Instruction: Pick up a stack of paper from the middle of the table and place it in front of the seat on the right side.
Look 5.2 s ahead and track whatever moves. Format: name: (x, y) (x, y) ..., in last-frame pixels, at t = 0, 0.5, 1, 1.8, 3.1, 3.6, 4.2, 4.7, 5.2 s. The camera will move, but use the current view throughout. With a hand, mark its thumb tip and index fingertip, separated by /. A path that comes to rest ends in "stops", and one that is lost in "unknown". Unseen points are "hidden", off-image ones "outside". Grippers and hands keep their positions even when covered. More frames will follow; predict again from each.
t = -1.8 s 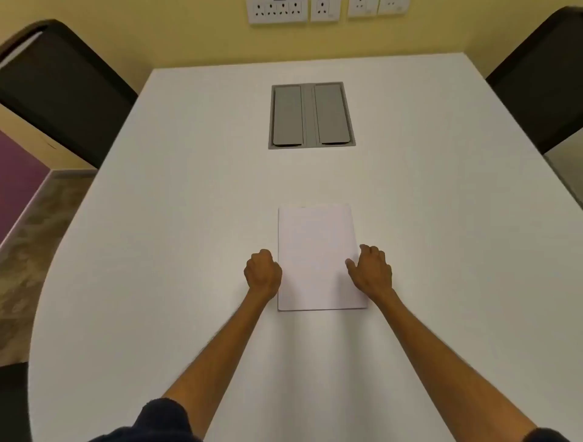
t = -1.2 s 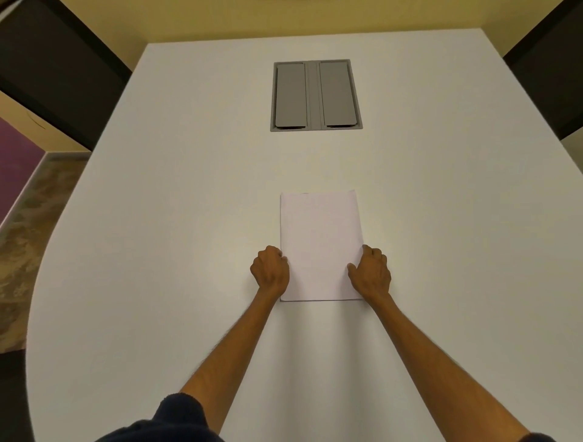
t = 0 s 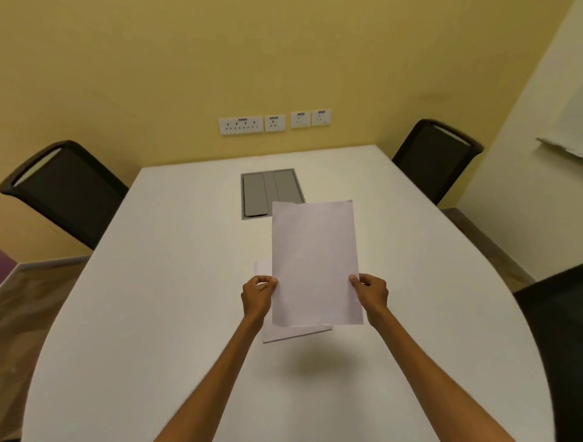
white paper stack: (315, 262) (399, 294) (514, 334) outside (473, 269) (457, 311) (461, 336) (457, 338) (455, 339)
left hand: (274, 281)/(273, 283) (341, 308)/(334, 297) (441, 345)/(435, 337) outside (489, 305)/(485, 308) (486, 348)/(480, 354) (490, 368)/(487, 374) (489, 370)/(488, 377) (487, 370)/(481, 382)
right hand: (353, 276)/(354, 278) (454, 337)/(454, 334) outside outside (517, 257)/(513, 263) (487, 289)/(495, 291) (482, 311)/(490, 307) (480, 313)/(473, 307) (479, 313)/(468, 304)

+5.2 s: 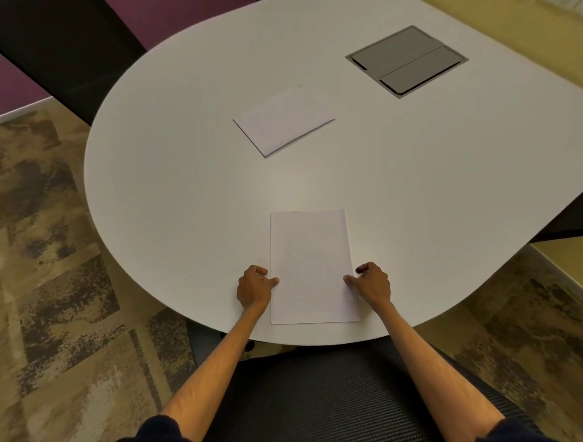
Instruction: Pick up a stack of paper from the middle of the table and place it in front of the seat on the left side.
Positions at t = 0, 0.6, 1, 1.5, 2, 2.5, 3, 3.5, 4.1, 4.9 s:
left hand: (278, 278)/(266, 275) (274, 272)/(259, 272) (219, 235)/(197, 224) (77, 220)/(49, 199) outside outside (75, 72)/(73, 65) (142, 57)/(152, 63) (213, 73)/(221, 81) (255, 102)/(261, 102)
right hand: (346, 278)/(359, 273) (350, 267)/(357, 270) (311, 230)/(314, 235) (189, 209)/(211, 199) (100, 181)/(132, 170) (95, 117)/(123, 114) (149, 84)/(172, 92) (194, 102)/(212, 115) (248, 113)/(262, 121) (277, 135)/(292, 142)

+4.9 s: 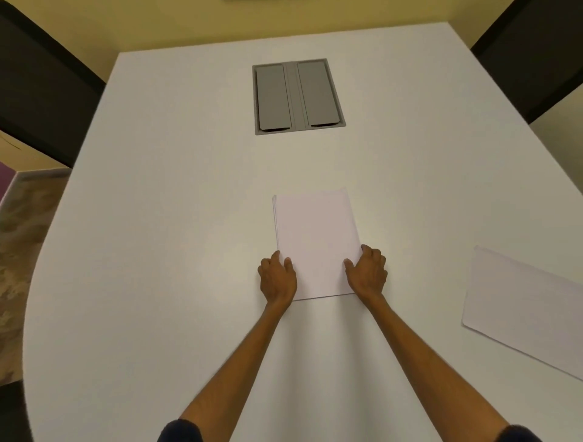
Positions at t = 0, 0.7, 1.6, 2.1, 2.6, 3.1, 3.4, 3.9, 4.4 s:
white paper stack: (318, 242) (323, 246) (446, 287) outside outside hidden hidden hidden outside
left hand: (285, 260)/(278, 253) (286, 256)/(285, 262) (357, 308)/(356, 305) outside outside unknown
right hand: (349, 260)/(365, 248) (360, 254)/(365, 255) (526, 366)/(520, 369) outside unknown

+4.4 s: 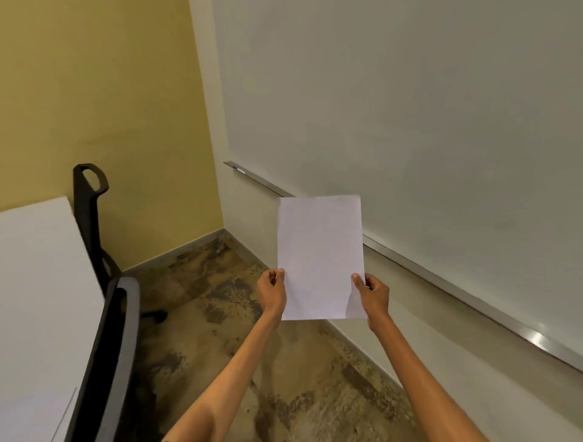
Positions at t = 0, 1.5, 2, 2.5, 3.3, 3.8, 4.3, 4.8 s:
white paper stack: (321, 257) (154, 156) (90, 150) (24, 165) (16, 214) (26, 226) (25, 231) (26, 231)
left hand: (280, 272)/(282, 281) (135, 175)/(138, 178) (76, 170)/(79, 174) (17, 188)/(22, 190) (28, 237)/(33, 228) (36, 244)/(42, 247) (37, 246)/(42, 248) (36, 246)/(31, 255)
right hand: (354, 278)/(354, 285) (175, 162)/(177, 166) (111, 152)/(114, 156) (44, 162)/(48, 165) (31, 214)/(41, 211) (39, 225)/(43, 217) (39, 228)/(43, 229) (40, 229)/(39, 228)

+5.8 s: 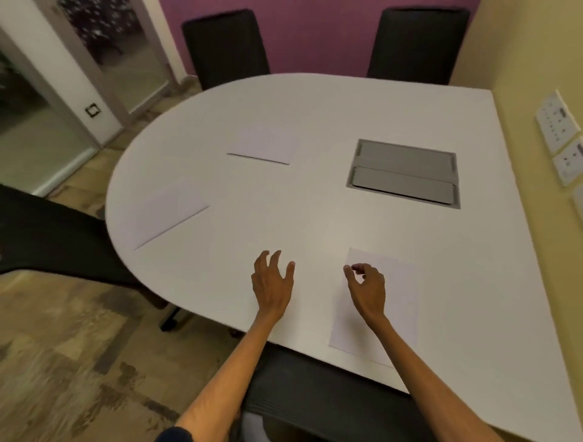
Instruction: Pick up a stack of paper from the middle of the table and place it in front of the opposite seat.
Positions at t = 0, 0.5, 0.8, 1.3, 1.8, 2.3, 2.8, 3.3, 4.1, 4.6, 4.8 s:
left hand: (290, 263)/(278, 253) (96, 275)/(74, 265) outside outside outside outside outside outside (112, 44)/(118, 34) (163, 61)/(176, 52) (180, 65)/(193, 57)
right hand: (348, 268)/(352, 269) (166, 255)/(187, 234) outside/(28, 242) outside outside outside outside (13, 63)/(27, 62) (122, 50)/(138, 53) (167, 69)/(179, 77) (178, 76)/(188, 85)

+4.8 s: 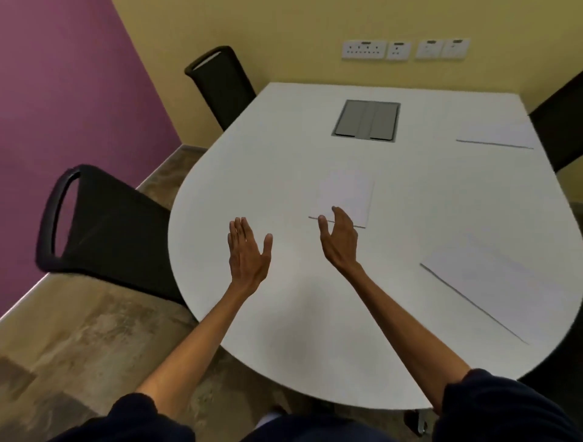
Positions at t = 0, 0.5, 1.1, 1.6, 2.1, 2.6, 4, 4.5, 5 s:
white paper stack: (343, 198) (343, 198) (343, 198) (343, 198) (343, 196) (344, 195) (202, 171) (56, 214) outside
left hand: (266, 236)/(239, 221) (304, 216)/(295, 208) (308, 197)/(303, 195) (316, 199)/(311, 195) (324, 201)/(315, 193) (317, 193)/(315, 197) (151, 197)/(153, 201) outside outside
right hand: (323, 218)/(335, 209) (372, 212)/(385, 207) (363, 204)/(374, 203) (356, 208)/(372, 206) (357, 209)/(371, 204) (365, 201)/(368, 205) (238, 186)/(239, 189) (100, 232)/(107, 233) (35, 214)/(47, 215)

